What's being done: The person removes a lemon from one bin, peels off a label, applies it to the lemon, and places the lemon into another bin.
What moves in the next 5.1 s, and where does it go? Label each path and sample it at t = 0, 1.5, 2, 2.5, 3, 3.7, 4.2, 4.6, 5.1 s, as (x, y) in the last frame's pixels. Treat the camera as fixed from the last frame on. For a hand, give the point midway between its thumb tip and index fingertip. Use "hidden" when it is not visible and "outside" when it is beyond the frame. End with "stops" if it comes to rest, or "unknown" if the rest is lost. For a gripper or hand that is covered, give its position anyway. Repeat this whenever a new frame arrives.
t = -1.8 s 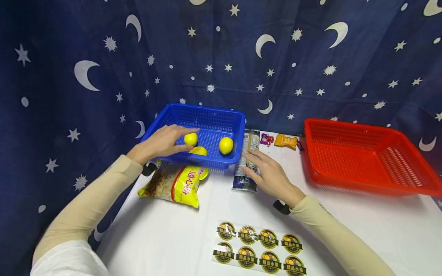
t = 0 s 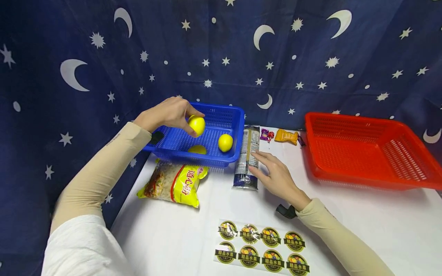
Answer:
yellow lemon: (197, 126) (258, 202) (259, 202) (259, 202) (259, 202) (252, 203) stops
round black and gold sticker: (227, 230) (227, 230) (227, 230) (227, 230) (236, 233) (254, 197) stops
left hand: (202, 128) (262, 205) (253, 205) (234, 231) (237, 232) (258, 191) (254, 190) (254, 193) (250, 196)
right hand: (252, 162) (266, 199) (270, 200) (271, 240) (271, 239) (255, 201) (253, 198) stops

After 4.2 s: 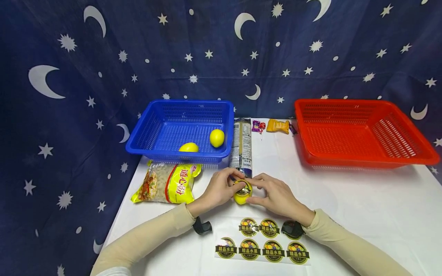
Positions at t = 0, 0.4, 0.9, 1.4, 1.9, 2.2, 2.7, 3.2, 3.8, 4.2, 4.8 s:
yellow lemon: (242, 194) (243, 195) (244, 194) (244, 195) (245, 194) (245, 194) (254, 195) (339, 126) (319, 131) stops
round black and gold sticker: (243, 189) (245, 189) (245, 189) (247, 189) (245, 189) (246, 188) (256, 190) (342, 121) (319, 128) (320, 129) (323, 129)
left hand: (246, 183) (247, 185) (243, 188) (246, 187) (246, 189) (246, 190) (256, 188) (309, 150) (316, 150) (316, 150) (297, 141)
right hand: (247, 191) (247, 191) (250, 189) (247, 190) (251, 191) (250, 192) (254, 195) (338, 128) (320, 131) (321, 133) (324, 123)

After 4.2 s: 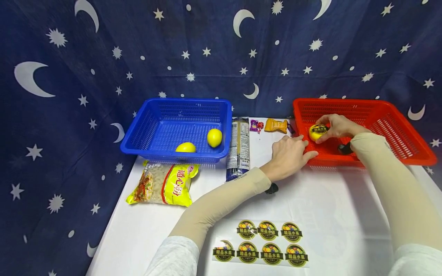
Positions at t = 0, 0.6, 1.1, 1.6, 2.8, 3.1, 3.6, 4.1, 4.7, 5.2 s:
yellow lemon: (214, 137) (214, 137) (214, 137) (216, 139) (238, 184) (244, 193) stops
left hand: (315, 151) (296, 141) (219, 124) (220, 139) (244, 184) (251, 194) (249, 197) (246, 196) (245, 223) (249, 234)
right hand: (320, 133) (323, 123) (256, 150) (230, 159) (263, 182) (259, 191) (252, 194) (253, 194) (267, 229) (267, 230)

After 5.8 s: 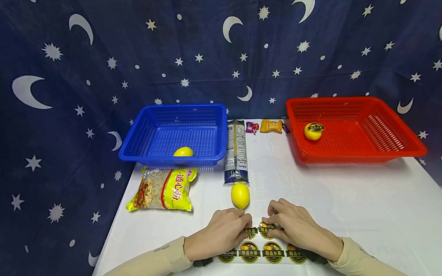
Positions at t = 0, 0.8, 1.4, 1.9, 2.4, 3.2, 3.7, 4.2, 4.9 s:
yellow lemon: (240, 195) (241, 197) (242, 197) (243, 196) (241, 196) (299, 156) (335, 129) (331, 133) (332, 133)
round black and gold sticker: (250, 232) (241, 192) (242, 194) (242, 191) (241, 191) (300, 155) (335, 124) (331, 128) (333, 129)
left hand: (249, 233) (241, 188) (243, 191) (240, 193) (239, 193) (269, 173) (308, 143) (309, 145) (248, 117)
right hand: (266, 229) (242, 197) (245, 192) (247, 192) (246, 194) (297, 160) (338, 127) (334, 131) (329, 120)

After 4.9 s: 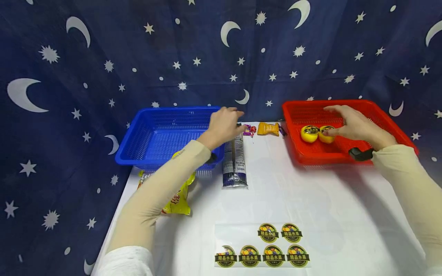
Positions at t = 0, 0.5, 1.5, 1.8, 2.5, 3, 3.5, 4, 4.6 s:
yellow lemon: (177, 155) (177, 155) (185, 155) (185, 154) (214, 153) (241, 194) (245, 202) (245, 201) (247, 198)
left hand: (246, 120) (191, 138) (186, 157) (188, 154) (218, 154) (244, 192) (246, 197) (243, 197) (274, 233)
right hand: (325, 122) (257, 154) (221, 169) (221, 169) (240, 174) (255, 196) (250, 201) (253, 200) (290, 242)

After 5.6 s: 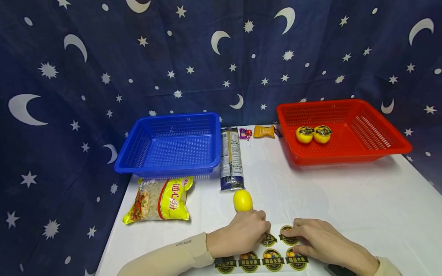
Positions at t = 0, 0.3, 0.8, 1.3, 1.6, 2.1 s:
round black and gold sticker: (269, 239) (262, 222) (244, 199) stops
left hand: (267, 236) (260, 221) (245, 194) (245, 194) (247, 197) (243, 200)
right hand: (288, 246) (286, 243) (251, 202) (245, 201) stops

